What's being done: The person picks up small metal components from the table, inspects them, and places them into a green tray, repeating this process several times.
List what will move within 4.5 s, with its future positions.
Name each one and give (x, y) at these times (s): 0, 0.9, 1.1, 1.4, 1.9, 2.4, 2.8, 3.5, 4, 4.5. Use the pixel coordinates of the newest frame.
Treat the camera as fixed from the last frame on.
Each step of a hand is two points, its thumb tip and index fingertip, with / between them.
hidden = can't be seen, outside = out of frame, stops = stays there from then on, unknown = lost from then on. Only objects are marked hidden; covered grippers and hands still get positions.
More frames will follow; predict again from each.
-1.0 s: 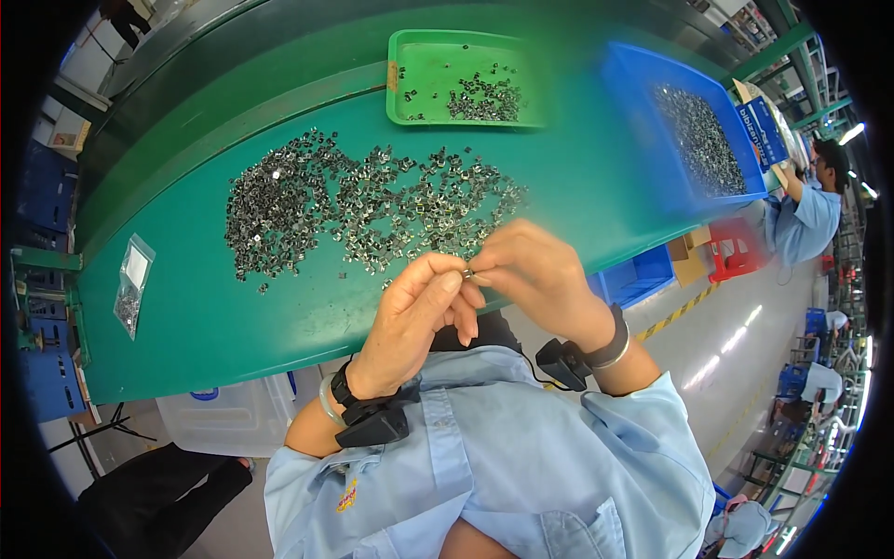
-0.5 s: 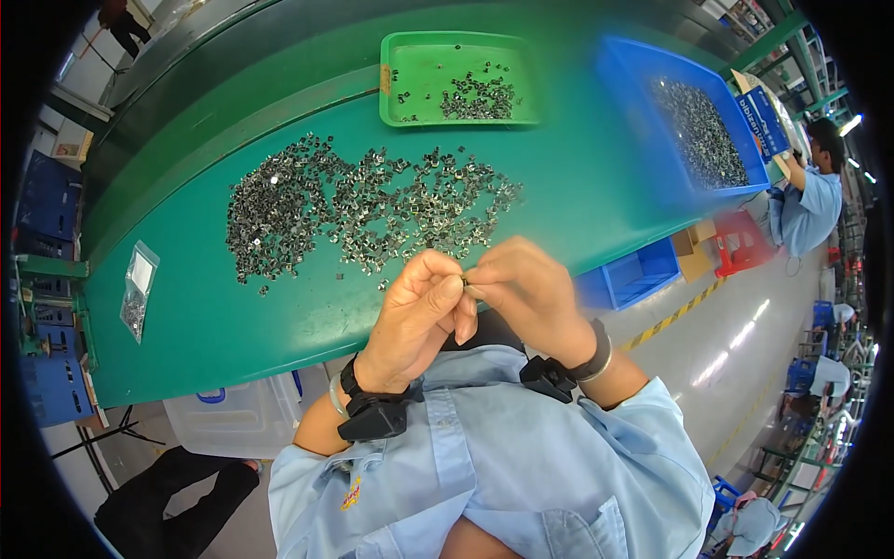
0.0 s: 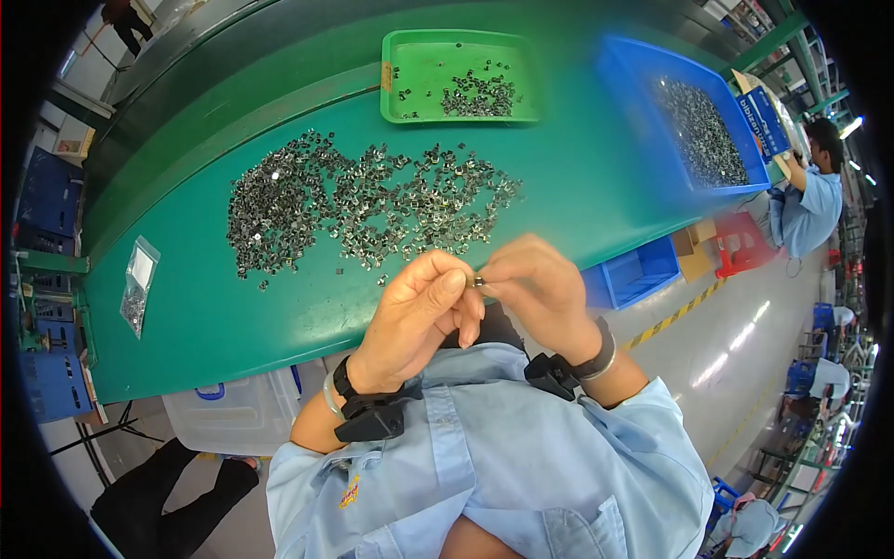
small metal component: (478, 281) (474, 280) (478, 278) (476, 261) hidden hidden hidden hidden hidden hidden
small metal component: hidden hidden hidden hidden hidden (518, 196) (481, 256) (452, 267) (457, 265) (470, 277)
left hand: (454, 272)/(466, 282) (454, 265)/(466, 278) (458, 264)/(469, 277) (457, 250)/(472, 260) (430, 252)/(447, 250) (439, 262)/(455, 258) (464, 254)/(478, 249) (434, 259)/(464, 265) (443, 262)/(456, 265) (454, 270)/(463, 277)
right hand: (484, 288)/(486, 275) (478, 287)/(485, 278) (479, 284)/(488, 274) (478, 270)/(487, 261) (507, 83)/(506, 78) (533, 207)/(527, 195) (496, 261)/(493, 243) (468, 275)/(466, 259) (471, 272)/(470, 258) (475, 287)/(480, 268)

